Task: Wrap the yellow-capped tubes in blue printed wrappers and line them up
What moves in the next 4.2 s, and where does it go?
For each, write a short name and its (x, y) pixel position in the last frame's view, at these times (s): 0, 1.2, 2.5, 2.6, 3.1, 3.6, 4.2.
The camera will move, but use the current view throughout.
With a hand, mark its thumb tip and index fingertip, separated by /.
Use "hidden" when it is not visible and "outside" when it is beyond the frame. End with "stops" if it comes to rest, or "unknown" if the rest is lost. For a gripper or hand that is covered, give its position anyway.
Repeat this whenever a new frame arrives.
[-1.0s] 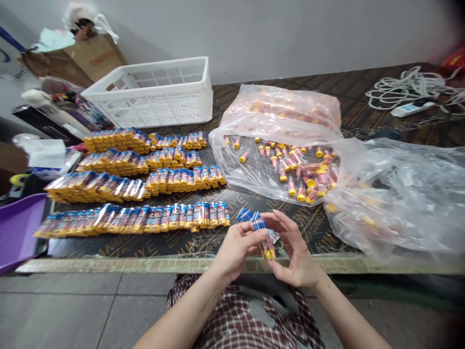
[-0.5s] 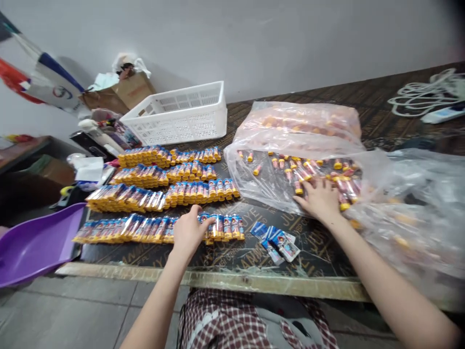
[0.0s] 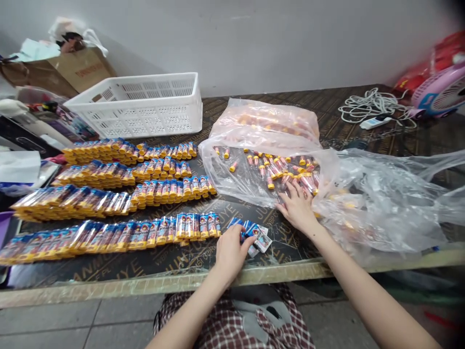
yellow-capped pink tube: hidden (286, 224) (281, 228) (280, 229) (274, 228) (271, 238) (264, 238)
blue printed wrapper: hidden (246, 245) (247, 247) (248, 249) (244, 241) (245, 231) (247, 226)
left hand: (253, 238)/(247, 235) (241, 246)/(244, 237) (240, 242)/(245, 243) (239, 243)/(244, 244) (241, 239)/(241, 236) (245, 229)/(243, 232) (241, 215)/(242, 222)
right hand: (278, 202)/(280, 196) (288, 228)/(283, 222) (282, 231)/(276, 226) (282, 232)/(276, 227) (282, 239)/(280, 229) (278, 248)/(276, 239) (275, 248)/(269, 239)

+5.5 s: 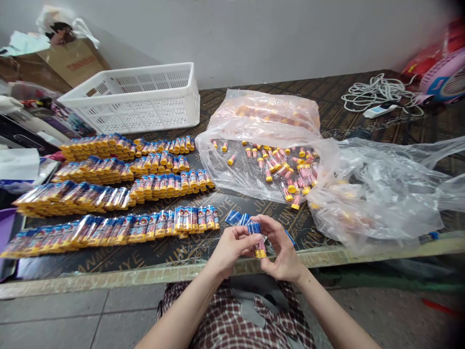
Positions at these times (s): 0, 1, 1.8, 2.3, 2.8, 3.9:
yellow-capped pink tube: (258, 243) (169, 221) hidden hidden hidden hidden
blue printed wrapper: (256, 235) (169, 214) hidden hidden hidden hidden
yellow-capped pink tube: hidden hidden (306, 214) hidden hidden (264, 232)
blue printed wrapper: hidden (284, 240) (284, 240) (276, 237) (274, 240) (245, 223)
left hand: (263, 237)/(261, 238) (176, 213)/(165, 207) (281, 238)/(276, 236) (274, 238)/(272, 242) (268, 232)/(267, 235) (240, 216)/(236, 218)
right hand: (264, 256)/(260, 219) (285, 203)/(286, 192) (302, 210)/(299, 196) (289, 236)/(291, 241) (286, 247)/(276, 243) (268, 227)/(267, 205)

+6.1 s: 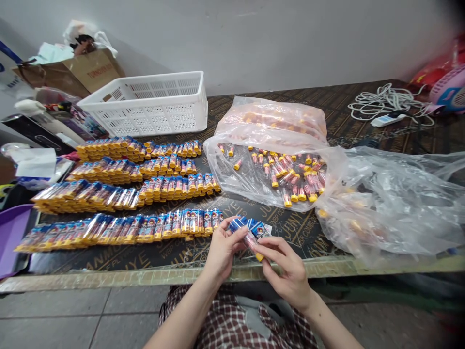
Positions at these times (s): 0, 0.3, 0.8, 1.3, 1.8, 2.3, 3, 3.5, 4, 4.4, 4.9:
yellow-capped pink tube: (254, 246) (258, 254) (261, 257) (211, 196) (186, 181) hidden hidden hidden hidden hidden hidden
blue printed wrapper: (243, 234) (257, 244) (258, 247) (216, 193) (186, 177) hidden hidden hidden hidden hidden hidden
yellow-capped pink tube: hidden hidden hidden hidden hidden (285, 202) (282, 214) (286, 216) (287, 217) (286, 214) (286, 223)
blue printed wrapper: hidden hidden hidden hidden hidden hidden (251, 226) (254, 229) (263, 231) (264, 230) (253, 216)
left hand: (249, 228)/(243, 220) (265, 245)/(263, 242) (267, 245)/(264, 246) (227, 195)/(218, 194) (202, 178)/(191, 177) (262, 230)/(254, 228) (249, 227)/(251, 222) (248, 233)/(244, 214) (265, 233)/(257, 230) (258, 226)/(258, 228) (254, 214)/(248, 214)
right hand: (267, 260)/(254, 246) (267, 265)/(261, 230) (268, 270)/(261, 231) (259, 245)/(271, 209) (279, 222)/(279, 206) (286, 204)/(283, 195) (269, 225)/(271, 213) (276, 234)/(275, 217) (280, 229)/(282, 219) (288, 219)/(287, 214) (293, 234)/(291, 224)

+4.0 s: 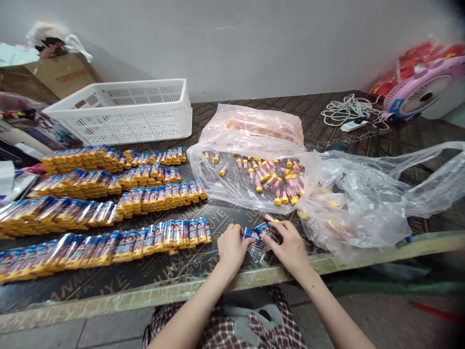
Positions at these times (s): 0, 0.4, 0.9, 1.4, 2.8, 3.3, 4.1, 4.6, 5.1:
yellow-capped pink tube: (272, 220) (271, 217) (269, 227) (254, 237) (246, 255) (197, 228) hidden hidden hidden
blue printed wrapper: (250, 236) (251, 235) (238, 222) (237, 225) (243, 246) (197, 222) hidden hidden hidden
yellow-capped pink tube: hidden hidden hidden hidden hidden hidden (266, 218) (270, 226) (260, 235)
blue printed wrapper: hidden hidden hidden hidden hidden (237, 242) (247, 232) (243, 224) (244, 223)
left hand: (252, 238)/(243, 235) (244, 231)/(245, 233) (238, 221)/(234, 221) (229, 215)/(227, 223) (248, 239)/(243, 244) (208, 221)/(198, 218) (243, 232)/(243, 239) (246, 225)/(239, 220) (237, 215)/(235, 222)
right hand: (265, 232)/(267, 222) (273, 222)/(272, 217) (276, 238)/(273, 228) (265, 250)/(258, 237) (251, 266)/(247, 226) (261, 194)/(262, 188) (268, 221)/(264, 213) (275, 238)/(273, 223) (268, 247)/(262, 232)

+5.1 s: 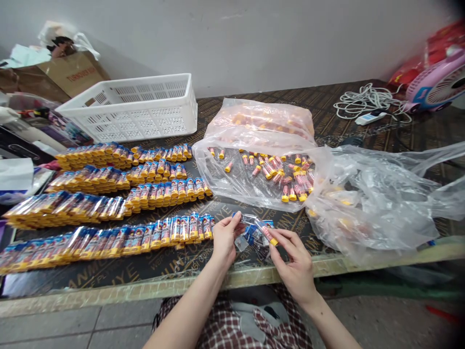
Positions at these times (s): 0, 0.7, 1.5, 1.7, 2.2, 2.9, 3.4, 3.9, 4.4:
yellow-capped pink tube: (267, 234) (262, 247) (190, 224) (179, 225) stops
blue printed wrapper: (250, 221) (260, 239) (191, 217) (180, 219) (180, 223) stops
yellow-capped pink tube: hidden hidden hidden hidden (285, 208) (268, 223) hidden hidden hidden
blue printed wrapper: hidden hidden (242, 238) (242, 238) (244, 239) (249, 235) (240, 243) (250, 231) (244, 229)
left hand: (242, 213)/(241, 220) (267, 234)/(265, 237) (206, 216)/(194, 210) (195, 214)/(183, 211) (239, 239)/(237, 241) (253, 242)/(245, 230) (246, 234)/(243, 232) (249, 234)/(247, 231) (250, 232)/(246, 226)
right hand: (275, 246)/(268, 230) (269, 257)/(262, 221) (277, 197)/(283, 184) (279, 197)/(282, 186) (288, 209)/(284, 204) (277, 228)/(270, 223) (368, 198)/(368, 183) (298, 195)/(302, 193) (345, 190)/(348, 185)

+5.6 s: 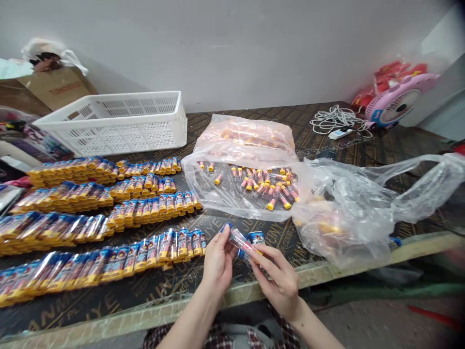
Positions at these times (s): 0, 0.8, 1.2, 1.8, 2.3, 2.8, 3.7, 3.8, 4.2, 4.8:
blue printed wrapper: (233, 236) (246, 257) (247, 256) (155, 236) (145, 246) stops
yellow-capped pink tube: (249, 249) (249, 266) (250, 266) (155, 243) (144, 252) stops
yellow-capped pink tube: hidden hidden hidden hidden hidden (282, 207) (262, 244) (260, 244) (249, 256) (259, 303)
blue printed wrapper: hidden hidden hidden (243, 248) (243, 248) (245, 246) (236, 235) (235, 235) (233, 240) (251, 283)
left hand: (231, 225)/(230, 231) (253, 254)/(255, 258) (252, 255)/(253, 258) (169, 233)/(157, 231) (224, 242)/(223, 247) (241, 242)/(241, 247) (229, 229)/(228, 234) (228, 228)/(227, 235) (242, 242)/(234, 232) (262, 289)/(261, 287)
right hand: (259, 263)/(249, 250) (259, 281)/(251, 237) (258, 282)/(252, 236) (256, 250)/(263, 215) (271, 203)/(274, 199) (278, 205)/(277, 198) (271, 259)/(268, 243) (269, 260)/(265, 244) (260, 265)/(251, 246) (269, 313)/(255, 265)

